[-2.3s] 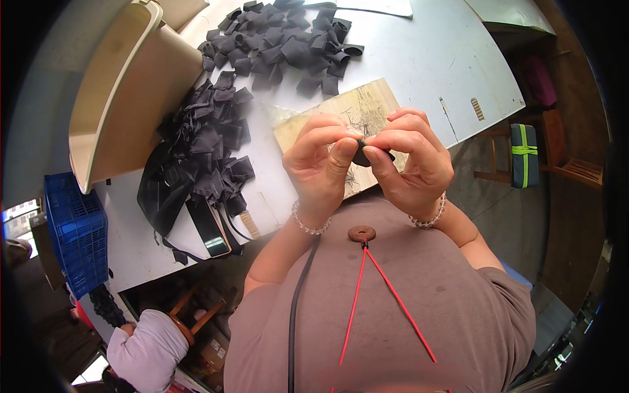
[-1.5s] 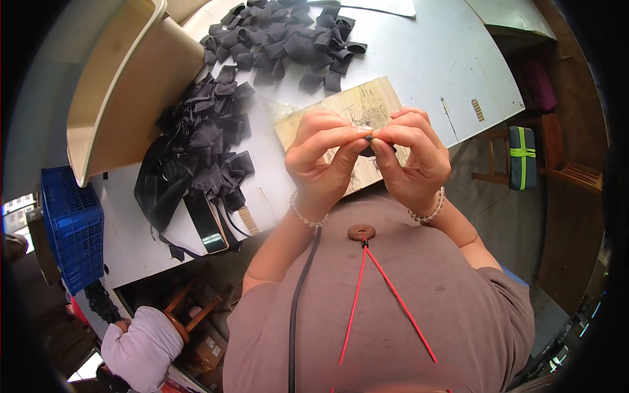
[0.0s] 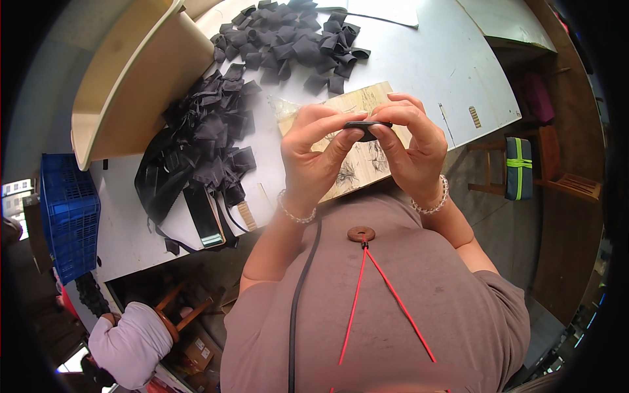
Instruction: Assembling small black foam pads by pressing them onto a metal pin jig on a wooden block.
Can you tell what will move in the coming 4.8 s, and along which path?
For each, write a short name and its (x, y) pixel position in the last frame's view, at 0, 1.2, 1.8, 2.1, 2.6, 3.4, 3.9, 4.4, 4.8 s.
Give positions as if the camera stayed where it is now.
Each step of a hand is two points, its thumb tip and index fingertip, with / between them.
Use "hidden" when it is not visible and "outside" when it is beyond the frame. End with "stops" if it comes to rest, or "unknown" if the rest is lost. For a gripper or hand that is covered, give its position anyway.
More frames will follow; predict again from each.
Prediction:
small black fabric pad: (368, 130) (343, 125) (375, 128) (382, 132) (377, 133) (381, 112) (351, 85) (340, 27) hidden
left hand: (361, 134)/(359, 113) (324, 122)/(331, 112) (370, 134)/(367, 118) (380, 132)/(378, 121) (372, 130)/(368, 119) (384, 121)/(375, 99) (349, 88)/(342, 82) (245, 107)/(240, 95) (249, 82)/(246, 78)
right hand: (370, 126)/(378, 121) (347, 129)/(353, 119) (381, 125)/(385, 116) (391, 133)/(391, 124) (386, 132)/(386, 125) (393, 107)/(391, 100) (363, 74)/(361, 73) (333, 28)/(340, 26) (395, 82)/(390, 65)

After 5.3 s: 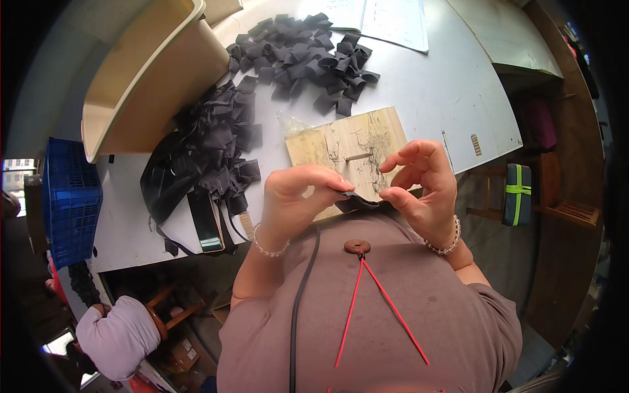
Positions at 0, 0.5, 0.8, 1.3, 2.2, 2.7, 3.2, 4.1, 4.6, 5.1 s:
small black fabric pad: (358, 202) (364, 186) (359, 187) (361, 191) (360, 181) (362, 195) (361, 171) (363, 191) (354, 193) (374, 204)
left hand: (341, 191)/(343, 182) (354, 182)/(353, 172) (361, 186)/(357, 169) (356, 183)/(360, 173) (350, 180)/(354, 168) (348, 199)/(360, 199) (352, 181)/(360, 176) (361, 180)/(357, 171) (351, 185)/(357, 185) (355, 194)/(366, 204)
right hand: (380, 182)/(392, 168) (375, 194)/(374, 193) (370, 189)/(368, 189) (370, 186)/(368, 195) (364, 195)/(367, 192) (370, 193)/(377, 190) (369, 187)/(365, 170) (372, 198)/(367, 198) (365, 196)/(359, 193) (372, 180)/(365, 174)

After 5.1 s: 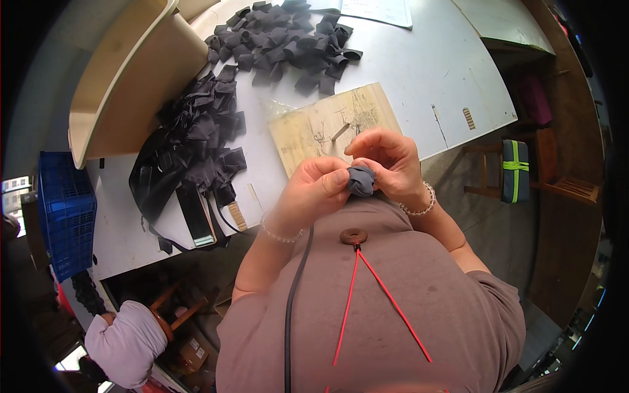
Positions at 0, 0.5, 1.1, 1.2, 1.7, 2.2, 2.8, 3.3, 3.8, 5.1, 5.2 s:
small black fabric pad: (361, 181) (351, 176) (361, 137) (353, 123) (361, 127) (364, 135) (356, 136) (360, 135) (355, 135) (334, 122) (337, 122)
left hand: (339, 171)/(352, 182) (335, 167)/(346, 176) (320, 137)/(350, 135) (312, 123)/(338, 110) (366, 137)/(364, 111) (359, 137)/(360, 114) (344, 130)/(353, 123) (341, 121)/(351, 123) (340, 126)/(354, 118) (316, 109)/(324, 101) (317, 111)/(324, 102)
right hand: (357, 156)/(350, 150) (358, 169)/(355, 160) (382, 125)/(379, 150) (374, 114)/(370, 136) (378, 114)/(372, 129) (372, 119)/(369, 140) (364, 125)/(358, 143) (369, 124)/(367, 141) (374, 136)/(365, 146) (343, 138)/(355, 115) (346, 136)/(354, 124)

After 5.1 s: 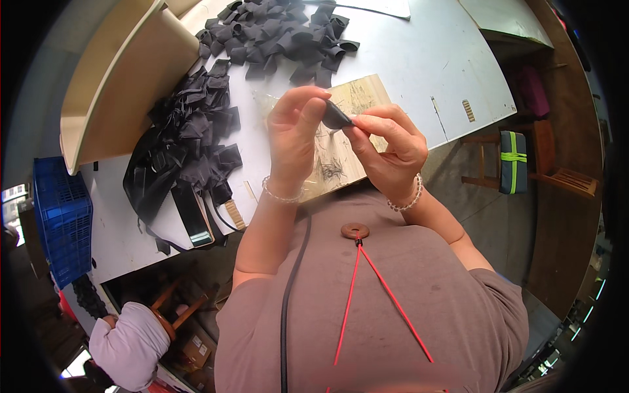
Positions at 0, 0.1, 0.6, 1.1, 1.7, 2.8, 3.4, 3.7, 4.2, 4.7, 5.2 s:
small black fabric pad: (335, 117) (338, 117) (339, 119) (334, 116) (364, 125) (366, 126) (366, 131) (365, 125) (362, 127) (361, 126) (335, 115)
left hand: (316, 103)/(325, 95) (317, 105)/(324, 96) (325, 110)/(321, 96) (326, 117)/(323, 104) (360, 130)/(362, 111) (364, 129)/(362, 114) (364, 131)/(361, 116) (364, 130)/(361, 115) (360, 125)/(355, 114) (361, 129)/(356, 115) (318, 116)/(323, 103)
right hand: (345, 134)/(357, 110) (348, 131)/(356, 119) (350, 134)/(358, 117) (348, 129)/(356, 101) (375, 127)/(377, 117) (368, 133)/(369, 125) (369, 135)/(373, 126) (365, 132)/(366, 124) (366, 129)/(368, 122) (363, 132)/(364, 126) (349, 127)/(355, 113)

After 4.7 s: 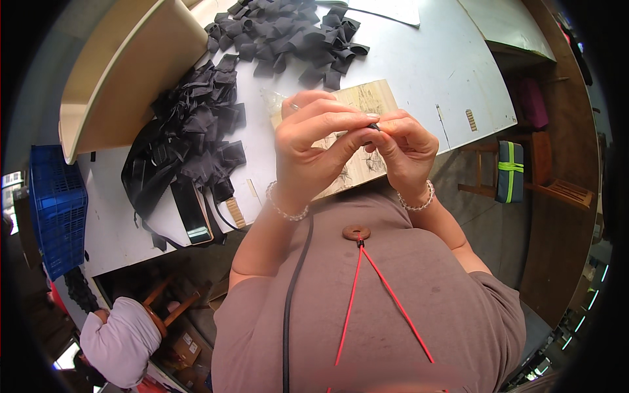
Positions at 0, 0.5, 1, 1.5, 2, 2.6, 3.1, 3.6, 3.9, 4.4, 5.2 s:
small black fabric pad: (372, 131) (349, 119) (351, 119) (345, 119) (379, 131) (378, 128) (341, 74) hidden hidden hidden hidden
small black fabric pad: hidden hidden hidden hidden hidden hidden hidden (233, 112) (245, 107) (336, 156) (354, 149)
flat black fabric square: hidden hidden hidden hidden hidden hidden (231, 119) (231, 119) (253, 120) stops
left hand: (373, 134)/(370, 120) (332, 118)/(337, 106) (322, 114)/(328, 104) (338, 121)/(325, 105) (375, 134)/(369, 118) (374, 131)/(368, 118) (314, 88)/(306, 88) (238, 120)/(229, 116) (240, 116)/(237, 111) (329, 176)/(331, 166) (344, 161)/(343, 152)
right hand: (373, 137)/(374, 130) (361, 130)/(369, 117) (348, 129)/(350, 117) (364, 127)/(369, 116) (392, 137)/(392, 127) (391, 133)/(392, 125) (356, 63)/(353, 69) (327, 9)/(323, 15) (393, 41)/(380, 30) (350, 176)/(357, 164) (360, 163)/(371, 158)

